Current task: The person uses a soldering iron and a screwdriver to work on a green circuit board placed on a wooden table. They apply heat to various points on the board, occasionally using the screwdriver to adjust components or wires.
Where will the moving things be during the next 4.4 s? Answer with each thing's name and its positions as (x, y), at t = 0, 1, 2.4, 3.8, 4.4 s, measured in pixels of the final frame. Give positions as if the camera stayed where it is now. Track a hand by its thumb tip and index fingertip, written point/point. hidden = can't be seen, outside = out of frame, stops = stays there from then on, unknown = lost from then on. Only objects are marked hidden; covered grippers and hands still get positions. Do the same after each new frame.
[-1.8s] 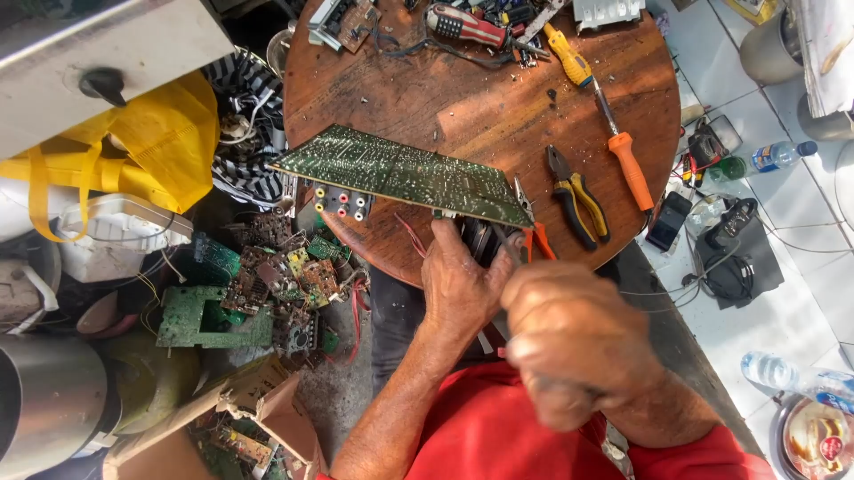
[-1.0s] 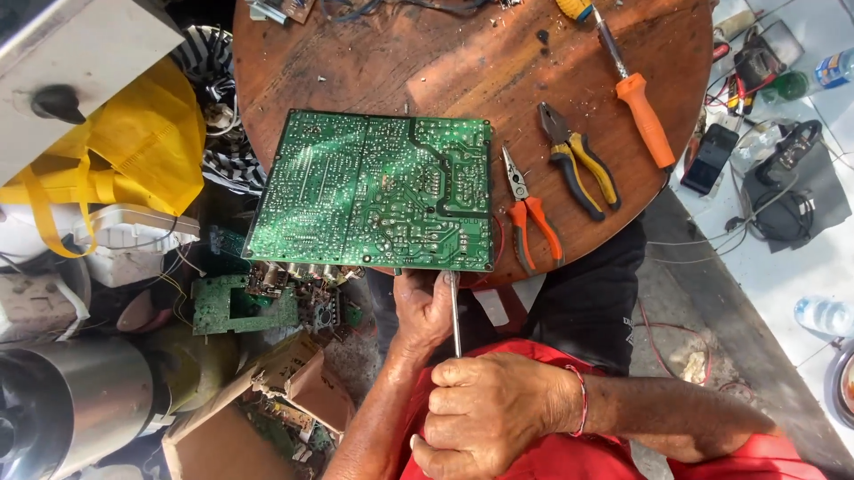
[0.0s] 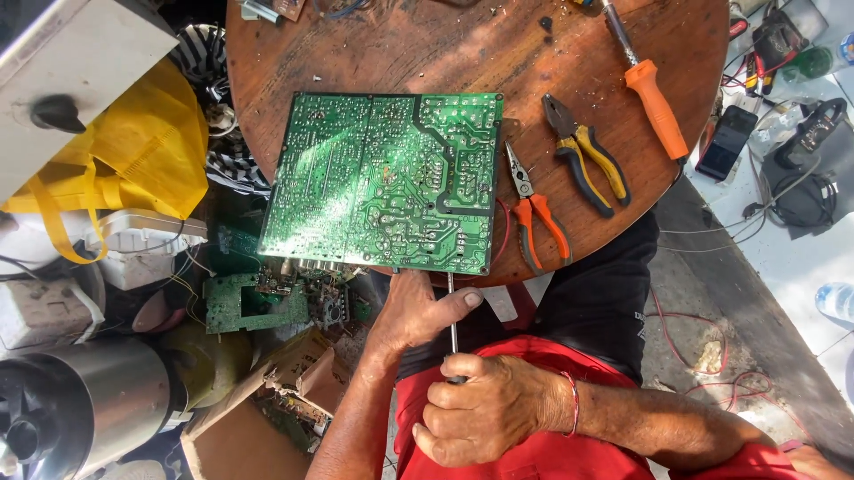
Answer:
green circuit board: (387, 181) (382, 207) (385, 208) (379, 198) (379, 200)
black-handled screwdriver: (455, 367) (495, 380) (484, 387) (476, 361) (476, 361)
left hand: (475, 291)/(456, 285) (479, 287)/(433, 321) (489, 324)/(483, 288) (416, 203)/(415, 165) (425, 163)/(440, 135)
right hand: (430, 430)/(417, 431) (512, 473)/(491, 394) (488, 280)/(468, 186) (481, 240)/(455, 179) (485, 240)/(463, 170)

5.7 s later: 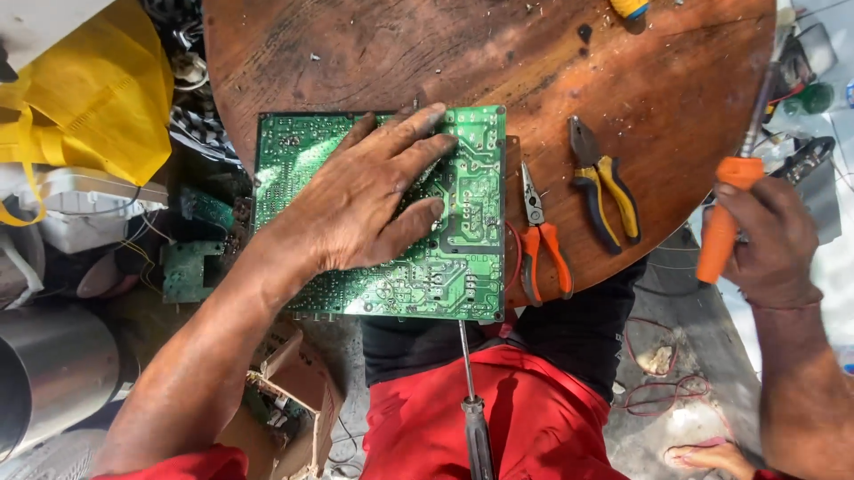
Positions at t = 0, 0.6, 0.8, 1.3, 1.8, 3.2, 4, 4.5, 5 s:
orange soldering iron: (738, 173) (644, 291) (616, 322) (590, 347) (563, 341) (554, 363) (543, 372) (538, 372) (535, 364)
left hand: (443, 207)/(453, 139) (476, 360)/(429, 196) (480, 357)/(439, 188) (480, 353)/(446, 184) (484, 356)/(445, 187) (483, 358)/(443, 189) (483, 358)/(443, 194) stops
right hand: (712, 206)/(723, 188) (650, 366)/(651, 323) (643, 394)/(656, 338) (629, 400)/(627, 353) (603, 388)/(598, 341) (580, 412)/(581, 374) (573, 420)/(571, 375) (565, 419)/(565, 375) (568, 410)/(567, 360)

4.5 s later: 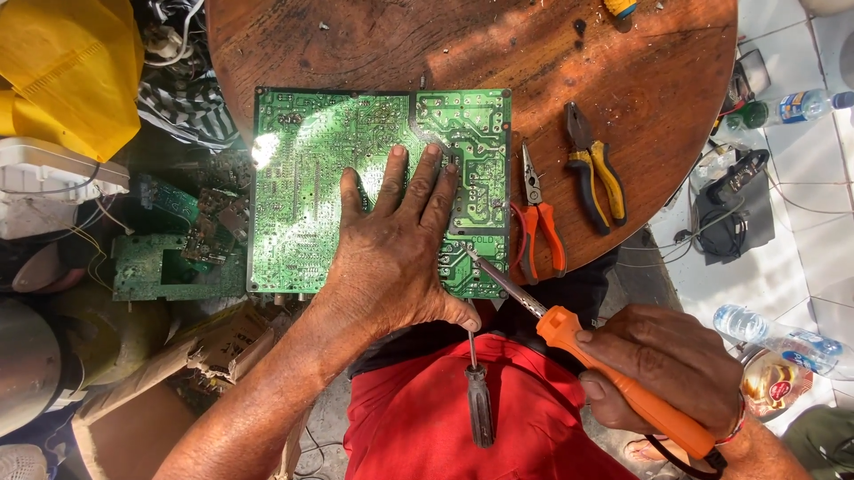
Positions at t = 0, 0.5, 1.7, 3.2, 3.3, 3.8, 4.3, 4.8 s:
orange soldering iron: (559, 328) (557, 320) (633, 328) (548, 334) stops
right hand: (579, 376)/(580, 333) (583, 367)/(582, 319) (650, 402)/(659, 352) (570, 379)/(567, 345) (569, 377)/(568, 343) (567, 379)/(563, 346) stops

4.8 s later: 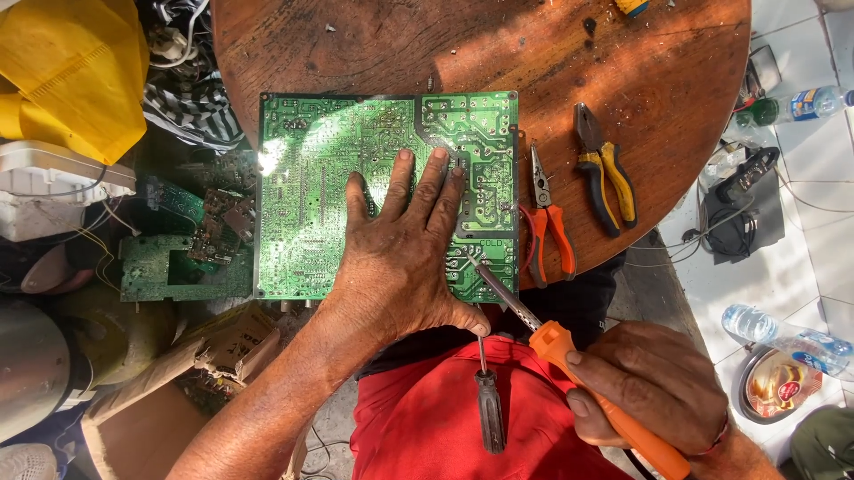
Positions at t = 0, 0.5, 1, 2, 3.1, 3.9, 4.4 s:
green circuit board: (387, 196) (385, 196) (386, 198) (385, 197) (383, 203) (402, 183) (406, 179)
black-handled screwdriver: (486, 377) (486, 376) (489, 377) (487, 378) (490, 381) (540, 335) (556, 314)
orange soldering iron: (551, 343) (759, 338) (562, 346) (548, 343) (611, 254) (584, 324) (596, 305)
left hand: (494, 342)/(455, 173) (490, 343)/(454, 167) (491, 340)/(453, 169) (486, 339)/(454, 169) (493, 336)/(451, 169) (526, 286)/(451, 129) (426, 254)/(434, 178)
right hand: (571, 385)/(570, 356) (788, 395)/(769, 386) (580, 393)/(586, 360) (563, 391)/(566, 357) (634, 302)/(631, 276) (539, 379)/(558, 358) (556, 351)/(573, 338)

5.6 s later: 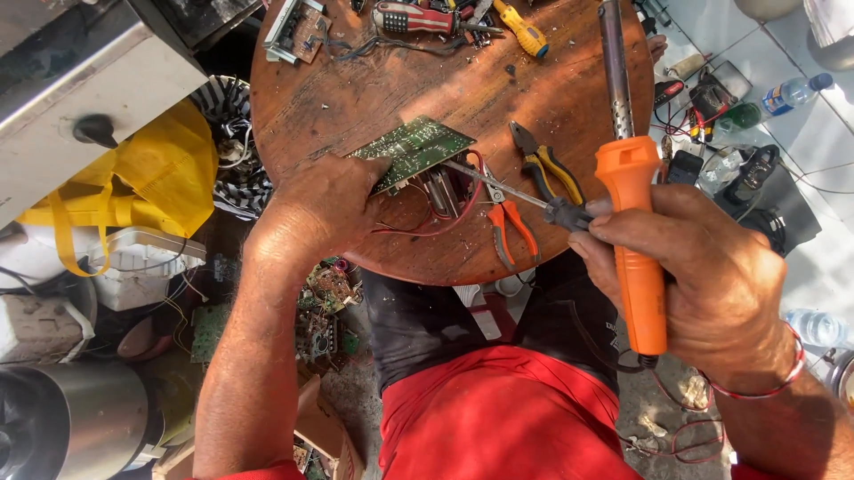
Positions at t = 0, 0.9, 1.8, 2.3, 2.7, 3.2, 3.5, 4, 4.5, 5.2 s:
green circuit board: (380, 163) (376, 162) (362, 156) (357, 159) (356, 162) (354, 162) (356, 162) (353, 161) (360, 175) (368, 151)
black-handled screwdriver: (554, 209) (524, 207) (446, 190) (462, 188) (418, 165) (414, 157) (441, 178) (472, 186) (474, 199) (462, 205)
orange soldering iron: (627, 163) (584, 166) (466, 155) (509, 165) (456, 74) (434, 46) (505, 118) (513, 166) (523, 196) (497, 208)
left hand: (365, 198)/(375, 186) (364, 194)/(370, 190) (352, 182)/(364, 187) (356, 179)/(361, 186) (358, 185)/(374, 183) (358, 188)/(375, 180) (357, 186)/(371, 187) (363, 188)/(388, 161) (465, 211)/(428, 192) (456, 174)/(451, 197)
right hand: (575, 243)/(606, 221) (539, 250)/(549, 229) (489, 218)/(447, 216) (516, 232)/(499, 209) (452, 164)/(474, 141) (437, 132)/(476, 110) (489, 186)/(514, 187) (521, 223)/(509, 221) (517, 256)/(509, 253) (480, 249)/(489, 245)

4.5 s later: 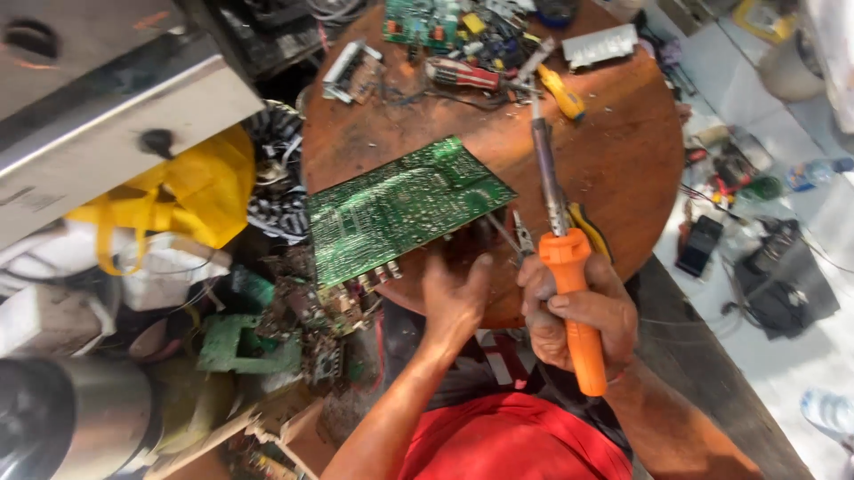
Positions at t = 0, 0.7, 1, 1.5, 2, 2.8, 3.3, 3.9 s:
green circuit board: (404, 209) (412, 186) (407, 182) (403, 192) (402, 201) (427, 189) (409, 192) (397, 189)
black-handled screwdriver: (516, 248) (504, 252) (504, 254) (505, 270) (500, 287) (512, 301) (477, 316) (465, 302)
orange soldering iron: (564, 252) (527, 262) (529, 267) (527, 288) (523, 301) (533, 316) (655, 194) (630, 142)
left hand: (500, 255)/(465, 232) (493, 217)/(484, 237) (492, 212)/(476, 235) (464, 240)/(492, 221) (444, 238)/(490, 227) (504, 211)/(522, 202) (494, 220)/(465, 215) (478, 207)/(453, 201)
right hand: (553, 308)/(545, 304) (516, 296)/(527, 294) (516, 310)/(508, 285) (510, 334)/(499, 296) (479, 378)/(496, 358) (471, 396)/(488, 372) (606, 243)/(620, 231) (632, 181)/(618, 160)

